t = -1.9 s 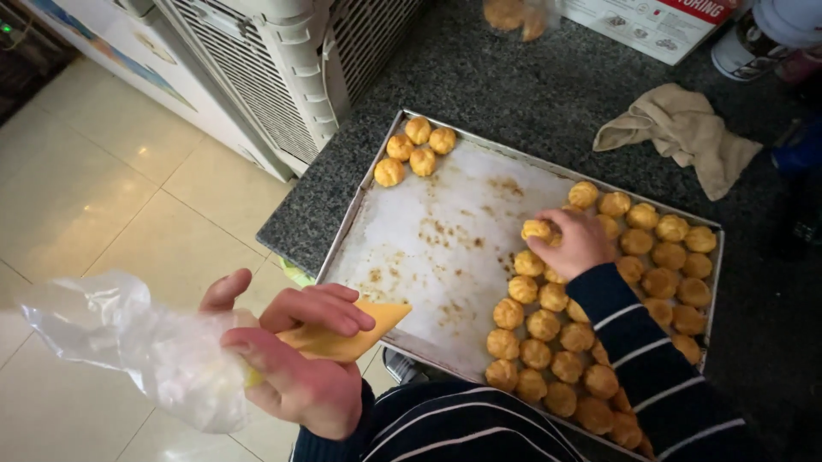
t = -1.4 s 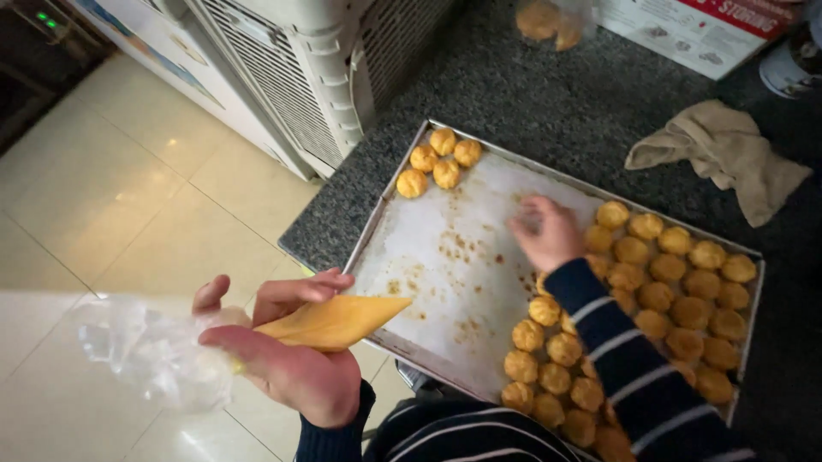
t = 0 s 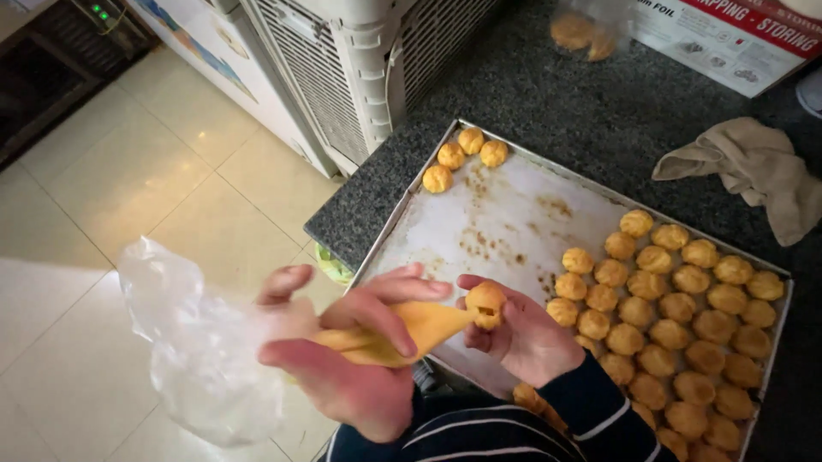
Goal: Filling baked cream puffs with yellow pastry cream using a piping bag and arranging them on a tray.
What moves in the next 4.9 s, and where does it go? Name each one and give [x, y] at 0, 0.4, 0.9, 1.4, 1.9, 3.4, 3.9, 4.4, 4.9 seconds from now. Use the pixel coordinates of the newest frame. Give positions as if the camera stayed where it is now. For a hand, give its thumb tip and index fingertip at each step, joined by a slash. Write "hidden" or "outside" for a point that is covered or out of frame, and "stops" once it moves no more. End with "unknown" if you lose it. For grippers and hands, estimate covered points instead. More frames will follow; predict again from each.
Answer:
piping bag of yellow cream: [327, 344] [357, 386] [369, 387] [365, 381] [327, 359] [240, 293] [261, 300] [314, 375] [350, 411]
golden cream puff: [484, 304] [480, 323] [473, 328] [476, 326] [501, 294] [584, 234] stops
golden cream puff: [437, 178] [437, 178] [437, 178] [437, 178] [437, 178] [438, 168] [455, 242] [467, 324] [458, 339]
left hand: [267, 364]/[306, 278] [351, 432]/[367, 331] [406, 413]/[426, 322] [402, 416]/[420, 327] [309, 372]/[325, 297] [191, 292]/[216, 246] [214, 307]/[244, 245] [288, 435]/[314, 315] [402, 456]/[430, 350]
right hand: [505, 304]/[462, 282] [503, 315]/[464, 304] [497, 323]/[456, 306] [497, 322]/[456, 305] [508, 304]/[510, 274] [430, 188]/[447, 165] [478, 261]/[456, 229] [496, 326]/[457, 308] [494, 333]/[449, 317]

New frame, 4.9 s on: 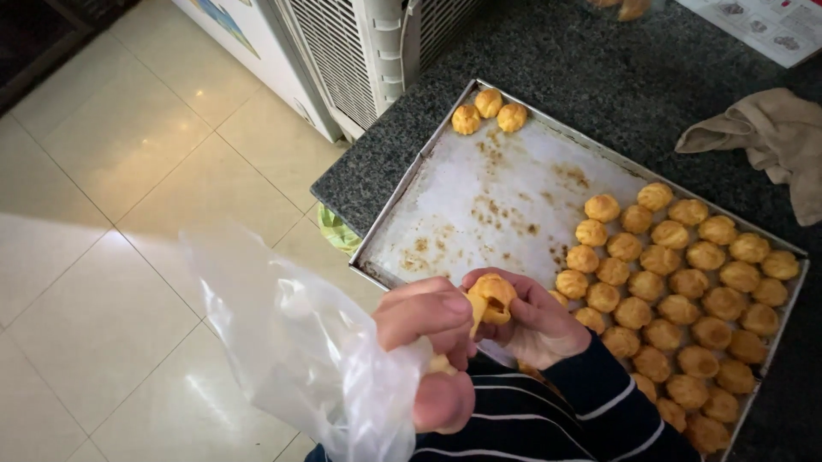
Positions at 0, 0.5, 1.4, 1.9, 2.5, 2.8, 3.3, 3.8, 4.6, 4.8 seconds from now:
piping bag of yellow cream: [379, 366] [384, 367] [352, 285] [354, 254] [270, 279] [303, 266] [352, 231] [301, 240] [232, 261] [201, 238]
metal baking tray: [572, 267] [572, 267] [572, 267] [572, 267] [572, 267] [572, 272] [559, 273] [586, 256] stops
golden cream puff: [492, 298] [495, 300] [635, 183] [629, 175] [611, 164] stops
golden cream puff: [512, 117] [512, 117] [512, 117] [512, 117] [512, 117] [512, 117] [512, 117] [512, 117] [480, 121] [471, 166]
left hand: [436, 412]/[462, 308] [425, 407]/[452, 308] [333, 290]/[344, 228] [337, 256]/[344, 204] [225, 295]/[240, 225] [263, 272]/[278, 204] [320, 231]/[328, 167] [253, 248]/[280, 187] [175, 268]/[209, 213] [123, 242]/[160, 186]
right hand: [512, 299]/[464, 282] [515, 304]/[467, 282] [604, 197]/[629, 174] [611, 178]/[636, 168] [556, 180]/[569, 164] [799, 306]/[811, 305] [756, 372]/[756, 376] [758, 248]/[763, 246] [473, 143]/[485, 120] [480, 187]/[469, 159]

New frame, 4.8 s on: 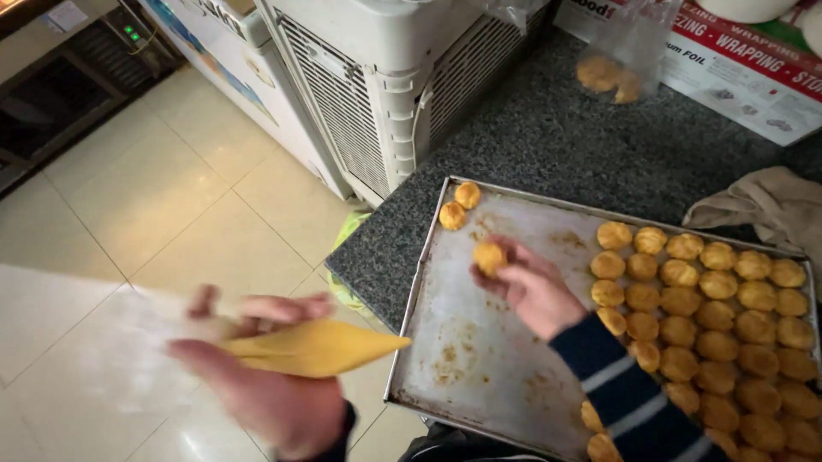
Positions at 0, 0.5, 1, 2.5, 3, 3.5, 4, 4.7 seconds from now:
piping bag of yellow cream: [238, 349] [307, 365] outside outside [354, 429] [333, 394] [271, 348] [295, 351]
golden cream puff: [489, 257] [488, 365] [490, 408] [522, 384] [572, 395] [564, 400] stops
golden cream puff: [452, 216] [452, 216] [452, 216] [452, 216] [452, 216] [452, 216] [454, 215] [492, 301]
left hand: [168, 362]/[203, 299] [229, 351]/[281, 305] outside/[384, 445] outside/[362, 404] [351, 439]/[378, 359] [307, 410]/[332, 333] [228, 355]/[255, 304] [253, 356]/[287, 299]
right hand: [497, 269]/[485, 240] [510, 354]/[463, 324] [508, 388]/[466, 365] [530, 374]/[505, 334] [561, 395]/[569, 363] [535, 355]/[549, 324] [441, 232]/[464, 206] [508, 307]/[483, 281]

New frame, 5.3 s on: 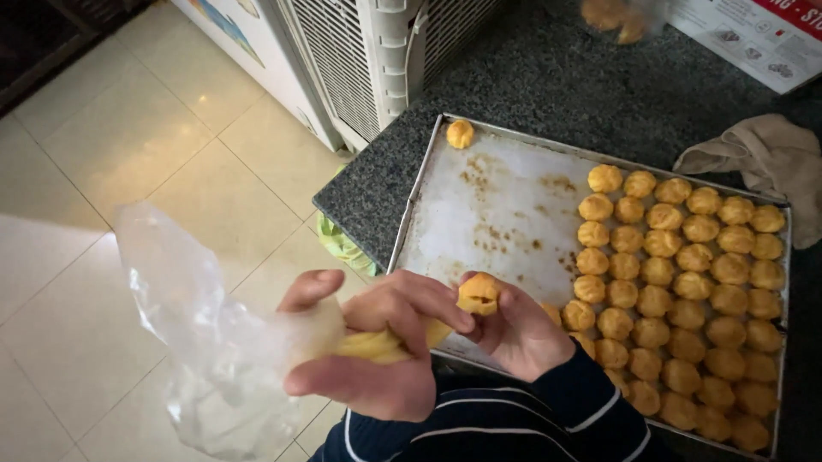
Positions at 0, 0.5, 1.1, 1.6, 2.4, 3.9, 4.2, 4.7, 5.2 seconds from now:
piping bag of yellow cream: [315, 344] [386, 375] [381, 379] [377, 368] [323, 329] [477, 165] [469, 125] [470, 151] [400, 152]
golden cream puff: [478, 295] [475, 306] [472, 308] [472, 305] [530, 275] [554, 286] stops
left hand: [298, 398]/[326, 277] [435, 431]/[460, 312] [435, 424]/[454, 324] [420, 421]/[447, 325] [326, 350]/[345, 260] [471, 185]/[499, 187] [475, 150]/[487, 181] [478, 193]/[512, 206] [443, 211]/[458, 233]
right hand: [504, 289]/[463, 284] [497, 301]/[465, 302] [493, 304]/[454, 290] [495, 302]/[457, 287] [535, 287]/[528, 260] [480, 116]/[445, 122] [439, 43]/[447, 132] outside/[462, 53] [358, 47]/[377, 45]

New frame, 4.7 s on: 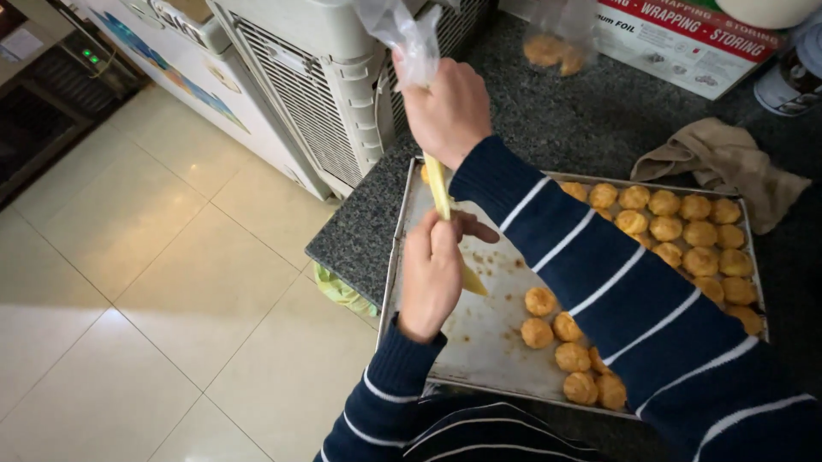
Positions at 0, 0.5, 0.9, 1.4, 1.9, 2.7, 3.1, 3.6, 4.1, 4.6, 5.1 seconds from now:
piping bag of yellow cream: [438, 190] [376, 200] [251, 229] [220, 259] [250, 295] [317, 440] [331, 443] [331, 443] [321, 417] [283, 354] [280, 313]
golden cream puff: [425, 173] [425, 173] [425, 173] [435, 168] [464, 278] [477, 337] [474, 340] [473, 342] [477, 322] [547, 262] hidden
left hand: [450, 225]/[481, 232] [423, 245]/[438, 263] [309, 224]/[338, 247] [264, 243]/[301, 269] [287, 271]/[350, 309] [380, 402]/[440, 405] [404, 394]/[448, 406] [404, 395]/[445, 407] [390, 381]/[446, 388] [311, 329]/[381, 348] [279, 294]/[335, 323]
right hand: [396, 53]/[420, 110] [329, 124]/[346, 117] [436, 188]/[453, 169] [432, 182]/[442, 163] [485, 283]/[452, 264] [494, 340]/[460, 332] [492, 341]/[452, 326] [494, 341]/[451, 324] [496, 328]/[456, 301] [542, 269]/[551, 249] [497, 282]/[493, 272]

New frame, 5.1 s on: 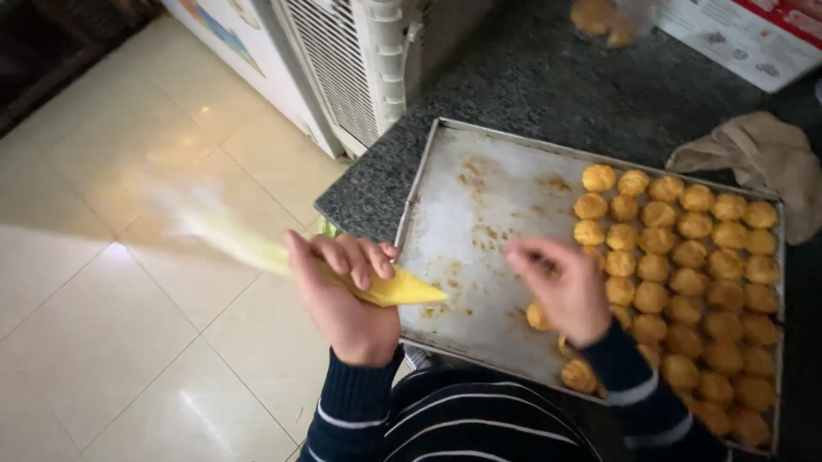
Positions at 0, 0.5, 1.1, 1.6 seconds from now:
piping bag of yellow cream: [283, 261] [278, 274] [329, 264] [599, 231]
left hand: [283, 240]/[340, 278] [278, 246]/[321, 292] [379, 257]/[423, 320] [668, 236]/[682, 294]
right hand: [510, 258]/[508, 247] [429, 312]/[426, 300] [461, 312]/[459, 320] [663, 329]/[650, 324]

